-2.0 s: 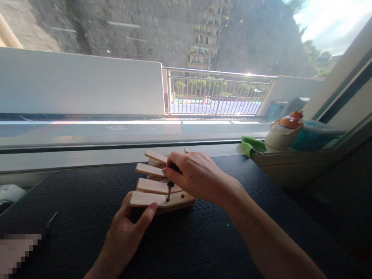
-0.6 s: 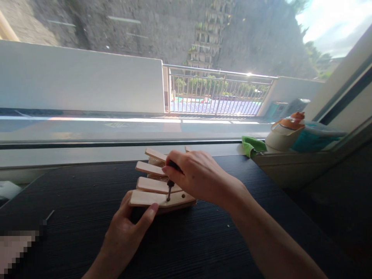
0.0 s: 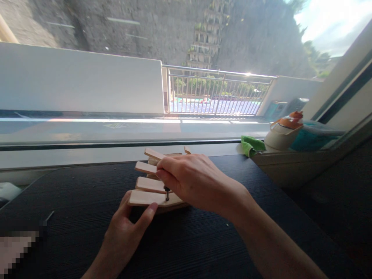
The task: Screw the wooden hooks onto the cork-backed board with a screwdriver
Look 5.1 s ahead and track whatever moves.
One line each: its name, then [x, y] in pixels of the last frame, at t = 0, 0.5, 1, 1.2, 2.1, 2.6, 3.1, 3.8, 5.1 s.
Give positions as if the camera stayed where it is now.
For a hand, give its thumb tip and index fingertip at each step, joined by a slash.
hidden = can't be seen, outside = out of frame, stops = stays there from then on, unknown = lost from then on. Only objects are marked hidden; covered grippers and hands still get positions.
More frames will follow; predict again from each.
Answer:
black-handled screwdriver: [167, 186] [167, 185] [171, 178] [171, 182] [169, 183] [168, 187] [170, 183] [170, 181] [172, 185]
left hand: [154, 200]/[151, 197] [154, 201]/[151, 197] [156, 202]/[152, 196] [159, 207]/[155, 198] [158, 209]/[156, 200] [158, 211]/[157, 200] [158, 210]/[157, 200] stops
right hand: [159, 172]/[166, 178] [154, 169]/[161, 174] [164, 163]/[173, 169] [166, 175]/[169, 178] [172, 183]/[173, 184] [165, 182]/[169, 182] [173, 178]/[176, 185] [168, 176]/[170, 182] [163, 175]/[169, 175]

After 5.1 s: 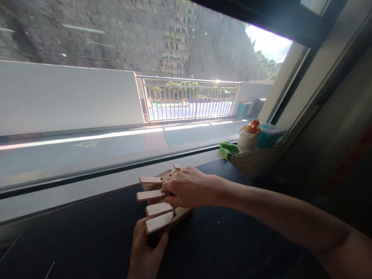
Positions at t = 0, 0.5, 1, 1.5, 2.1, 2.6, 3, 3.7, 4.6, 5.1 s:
black-handled screwdriver: [174, 205] [174, 202] [173, 203] [175, 207] [174, 208] [174, 204] [174, 209] [175, 210] [176, 207] [179, 194]
right hand: [166, 200]/[170, 197] [169, 196]/[172, 193] [173, 200]/[172, 206] [169, 201]/[173, 200] [166, 203]/[172, 200] [174, 200]/[176, 206] [172, 205]/[174, 203] [167, 205]/[170, 202] [175, 203]/[179, 201] [178, 193]/[182, 194]

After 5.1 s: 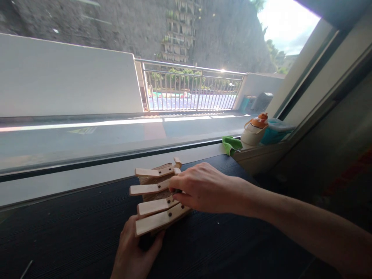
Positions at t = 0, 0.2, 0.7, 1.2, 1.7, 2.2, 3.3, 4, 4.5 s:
black-handled screwdriver: [176, 195] [176, 196] [177, 195] [181, 212] [173, 216] [173, 222] [173, 218] [172, 224] [174, 217]
cork-backed board with wooden hooks: [160, 197] [159, 198] [161, 201] [163, 204] [164, 205] stops
left hand: [161, 229]/[155, 219] [160, 230]/[155, 219] [160, 231]/[157, 219] [160, 237]/[154, 218] [160, 235]/[154, 218] [164, 233]/[159, 219] stops
right hand: [175, 194]/[180, 195] [176, 199]/[184, 200] [173, 198]/[182, 200] [181, 217]/[192, 217] [179, 215]/[184, 223] [181, 222]/[179, 229] [168, 213]/[175, 207] [157, 216]/[165, 210] [176, 212]/[179, 217]

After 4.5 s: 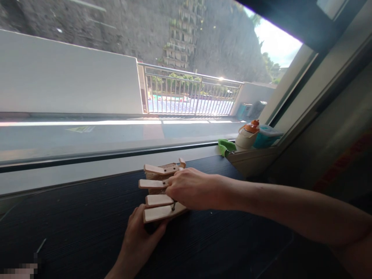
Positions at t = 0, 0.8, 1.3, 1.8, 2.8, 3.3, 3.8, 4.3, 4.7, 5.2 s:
right hand: [177, 196]/[179, 201] [176, 195]/[177, 198] [177, 195]/[174, 199] [175, 196]/[179, 195] [183, 195]/[179, 202] [172, 198]/[176, 193] [180, 194]/[177, 197] [177, 196]/[179, 204] [172, 197]/[176, 193] [180, 195]/[179, 201]

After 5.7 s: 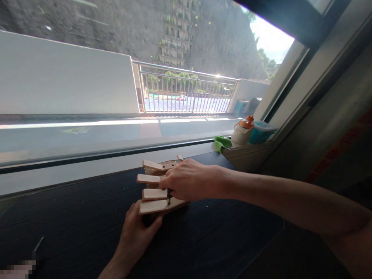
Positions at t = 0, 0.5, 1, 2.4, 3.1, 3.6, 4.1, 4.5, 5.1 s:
black-handled screwdriver: [169, 191] [171, 194] [168, 193] [169, 194] [169, 195] [171, 196] [167, 199] [170, 194] [168, 200]
right hand: [171, 192]/[169, 194] [169, 190]/[172, 187] [169, 189]/[170, 194] [172, 187]/[170, 193] [174, 188]/[173, 194] [170, 190]/[171, 191] [167, 192]/[170, 196] [170, 190]/[169, 191] [163, 189]/[165, 190]

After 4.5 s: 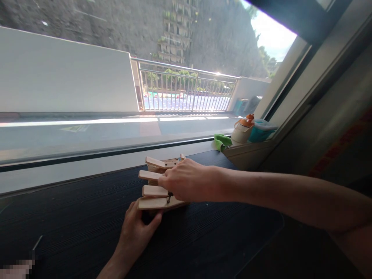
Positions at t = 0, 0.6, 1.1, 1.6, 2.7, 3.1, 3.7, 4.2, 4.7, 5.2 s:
black-handled screwdriver: [170, 193] [168, 199] [168, 194] [168, 199] [188, 195] [189, 190] [206, 184] stops
small metal screw: hidden hidden hidden hidden hidden hidden hidden hidden [89, 203] [177, 193]
left hand: [159, 210]/[155, 201] [158, 209]/[155, 201] [159, 211]/[155, 203] [158, 210]/[154, 201] [161, 212]/[158, 204] [161, 211]/[158, 202] [66, 213]/[62, 209] [53, 226]/[47, 222] [86, 200]/[90, 201] [177, 193]/[182, 194]
right hand: [170, 189]/[169, 190] [163, 188]/[165, 189] [168, 188]/[170, 190] [167, 191]/[168, 197] [194, 197]/[185, 186] [194, 192]/[186, 180] [205, 188]/[202, 176] [206, 185]/[204, 178] stops

